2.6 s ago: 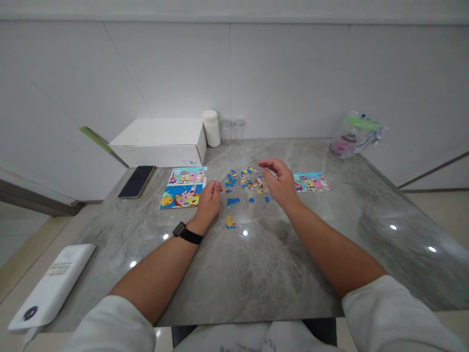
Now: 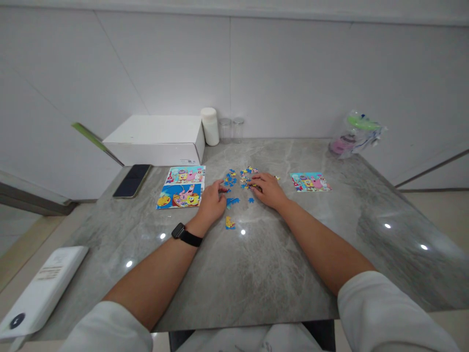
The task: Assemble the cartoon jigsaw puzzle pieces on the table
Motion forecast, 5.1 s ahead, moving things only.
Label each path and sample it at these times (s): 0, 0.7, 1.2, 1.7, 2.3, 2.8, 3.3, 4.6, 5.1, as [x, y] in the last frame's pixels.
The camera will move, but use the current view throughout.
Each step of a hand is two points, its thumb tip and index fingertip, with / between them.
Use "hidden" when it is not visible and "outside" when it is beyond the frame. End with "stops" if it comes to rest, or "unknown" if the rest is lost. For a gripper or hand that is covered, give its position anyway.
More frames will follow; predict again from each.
blue puzzle piece: hidden hidden [233, 180] [234, 178] [239, 194] [240, 196] stops
left hand: [223, 195]/[225, 182] [221, 195]/[226, 183] [218, 195]/[224, 182] [217, 192]/[223, 181] [237, 196]/[236, 196] [237, 196]/[236, 201] stops
right hand: [252, 188]/[248, 184] [255, 183]/[252, 182] [237, 181]/[235, 182] [237, 183]/[236, 183] [244, 195]/[240, 193] [243, 194]/[243, 185] [242, 195]/[241, 189] [239, 200]/[239, 197] [241, 199]/[238, 196]

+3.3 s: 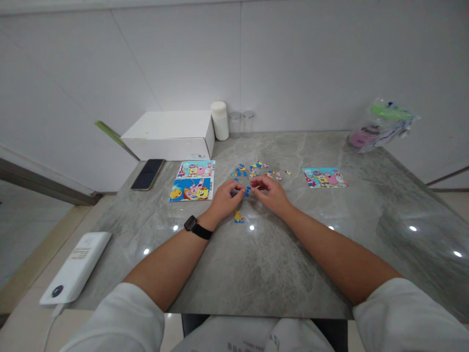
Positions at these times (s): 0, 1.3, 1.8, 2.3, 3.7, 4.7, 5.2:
blue puzzle piece: [248, 191] [246, 193] [247, 192] [248, 192] [257, 196] stops
left hand: [243, 191]/[243, 193] [243, 190]/[242, 192] [244, 193]/[244, 195] [248, 197]/[249, 189] [255, 198]/[256, 193] [258, 201]/[262, 202] [258, 201]/[261, 201]
right hand: [251, 190]/[250, 184] [248, 195]/[248, 192] [250, 194]/[247, 191] [251, 195]/[248, 190] [266, 201]/[259, 198] stops

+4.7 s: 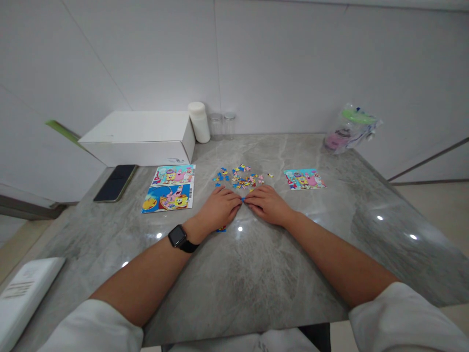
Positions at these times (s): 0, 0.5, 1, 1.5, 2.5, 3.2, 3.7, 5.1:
blue puzzle piece: hidden hidden hidden [223, 176] [218, 172] [231, 193] [234, 200] [237, 197]
left hand: [240, 207]/[245, 208] [240, 207]/[244, 206] [239, 203]/[240, 203] [219, 175]/[220, 171] [218, 174]/[215, 173] [237, 199]/[233, 189] [235, 200]/[231, 191] [236, 201]/[236, 196]
right hand: [249, 206]/[242, 204] [249, 207]/[243, 204] [251, 203]/[245, 202] [254, 199]/[248, 199] [253, 201]/[248, 201] [245, 209]/[234, 199] [241, 204]/[233, 204] [239, 200]/[236, 195]

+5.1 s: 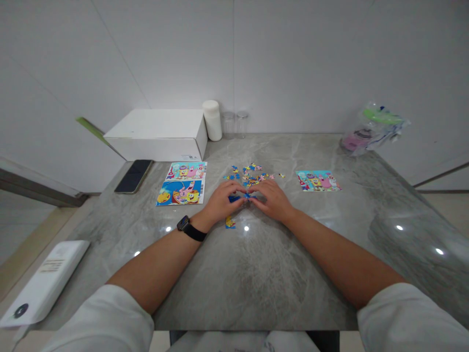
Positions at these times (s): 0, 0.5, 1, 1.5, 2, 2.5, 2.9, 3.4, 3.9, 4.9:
left hand: [247, 199]/[247, 193] [244, 201]/[245, 196] [244, 202]/[246, 195] [245, 204]/[250, 203] [246, 205]/[252, 203] [247, 206]/[252, 203] [233, 189]/[236, 182] [225, 191]/[228, 176] [233, 192]/[229, 183] [231, 190]/[230, 177]
right hand: [250, 198]/[246, 193] [259, 188]/[250, 187] [263, 190]/[252, 188] [260, 197]/[251, 201] [261, 198]/[251, 201] [261, 197]/[253, 201] [266, 194]/[254, 191] [276, 183]/[270, 174] [274, 184]/[267, 175] [285, 175]/[278, 167]

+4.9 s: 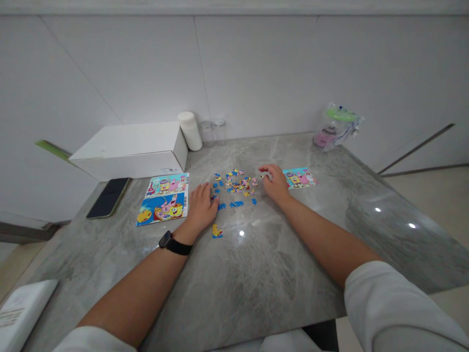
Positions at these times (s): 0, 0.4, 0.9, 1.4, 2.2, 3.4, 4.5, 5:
right hand: [266, 177]/[258, 171] [252, 184]/[243, 183] [253, 185]/[248, 180] [244, 193]/[238, 187] [255, 188]/[245, 186] [250, 188]/[248, 187] stops

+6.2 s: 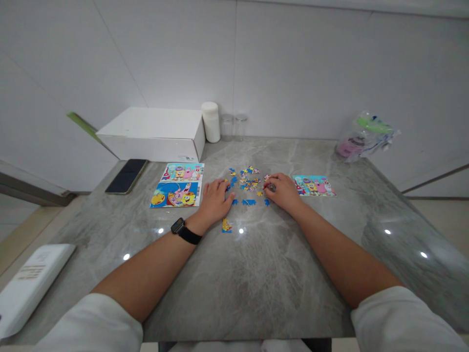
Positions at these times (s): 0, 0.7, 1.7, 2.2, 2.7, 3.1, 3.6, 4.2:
red patterned puzzle piece: [266, 185] [260, 181] [247, 200] [245, 204] [248, 208] [246, 214] [246, 220] [246, 221]
left hand: [233, 193]/[231, 185] [234, 191]/[235, 184] [246, 202]/[244, 203] [248, 203]/[244, 205] [234, 189]/[234, 201] [233, 188]/[234, 199] stops
right hand: [267, 189]/[264, 186] [262, 184]/[260, 182] [248, 202]/[251, 197] [250, 207]/[246, 203] [248, 211]/[244, 210] [247, 220]/[245, 214] [249, 219]/[243, 216] [246, 225]/[246, 223]

